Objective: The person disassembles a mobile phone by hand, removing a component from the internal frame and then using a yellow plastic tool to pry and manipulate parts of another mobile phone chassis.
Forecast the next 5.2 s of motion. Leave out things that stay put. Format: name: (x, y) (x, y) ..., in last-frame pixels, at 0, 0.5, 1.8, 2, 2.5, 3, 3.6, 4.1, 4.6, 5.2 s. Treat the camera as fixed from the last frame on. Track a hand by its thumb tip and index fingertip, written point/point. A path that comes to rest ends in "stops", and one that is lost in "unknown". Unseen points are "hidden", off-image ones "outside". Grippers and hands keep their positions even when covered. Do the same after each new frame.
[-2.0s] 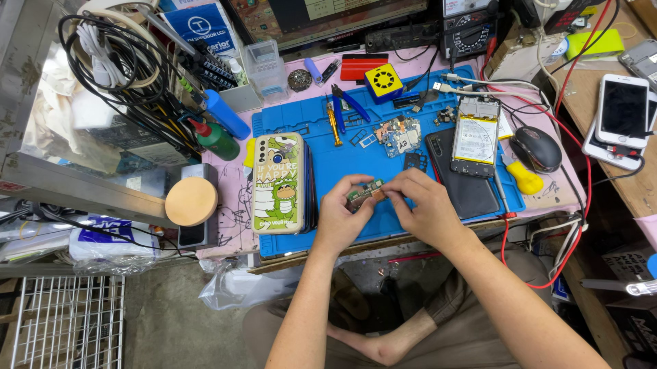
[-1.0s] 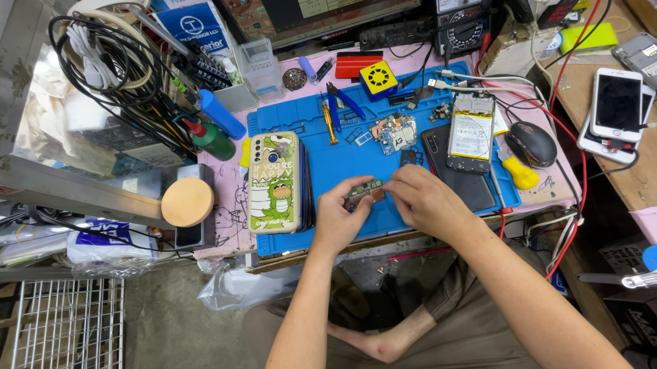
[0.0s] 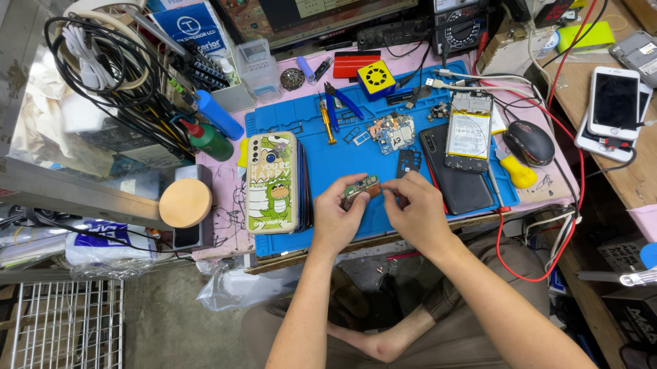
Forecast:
left hand: (368, 194)/(367, 175) (366, 192)/(365, 174) (364, 194)/(362, 176) (362, 194)/(360, 177) (364, 196)/(354, 181) (370, 202)/(367, 175) (375, 201)/(368, 176) (371, 200)/(366, 175) (364, 195)/(362, 168) (364, 194)/(369, 167)

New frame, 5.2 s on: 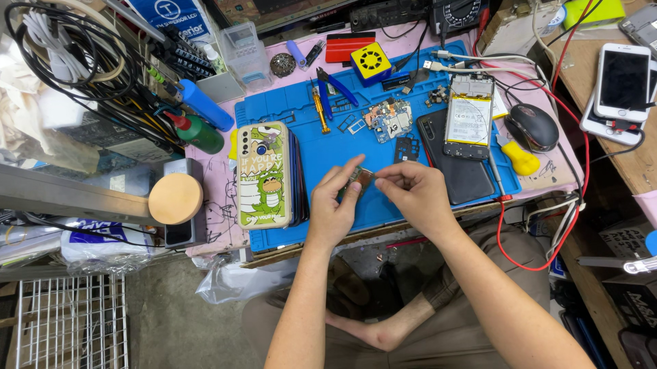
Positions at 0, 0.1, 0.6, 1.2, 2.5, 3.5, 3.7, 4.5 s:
right hand: (379, 184)/(377, 176) (378, 183)/(377, 175) (384, 181)/(382, 173) (384, 182)/(382, 174) (381, 188)/(379, 180) (386, 183)/(388, 181) (376, 179)/(377, 176) (378, 195)/(386, 189)

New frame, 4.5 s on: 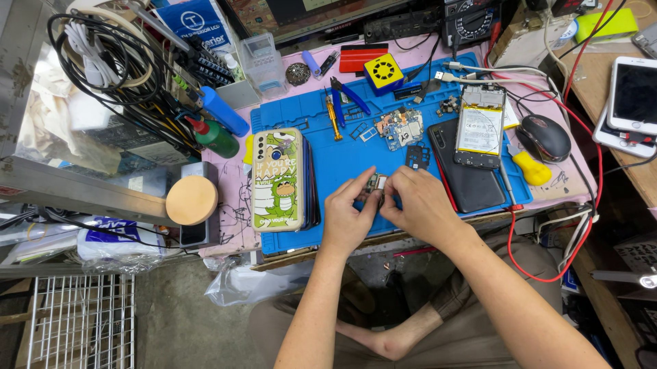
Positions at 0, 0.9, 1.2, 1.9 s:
small green circuit board: (372, 188) (356, 183) (356, 182) (364, 184)
copper foil shield piece: (381, 183) (376, 164) (374, 170) hidden
left hand: (377, 194)/(375, 167) (360, 183)/(352, 162) (360, 184)/(351, 162) (368, 187)/(364, 160)
right hand: (385, 203)/(394, 196) (378, 152)/(369, 141) (384, 139)/(381, 132) (395, 193)/(399, 191)

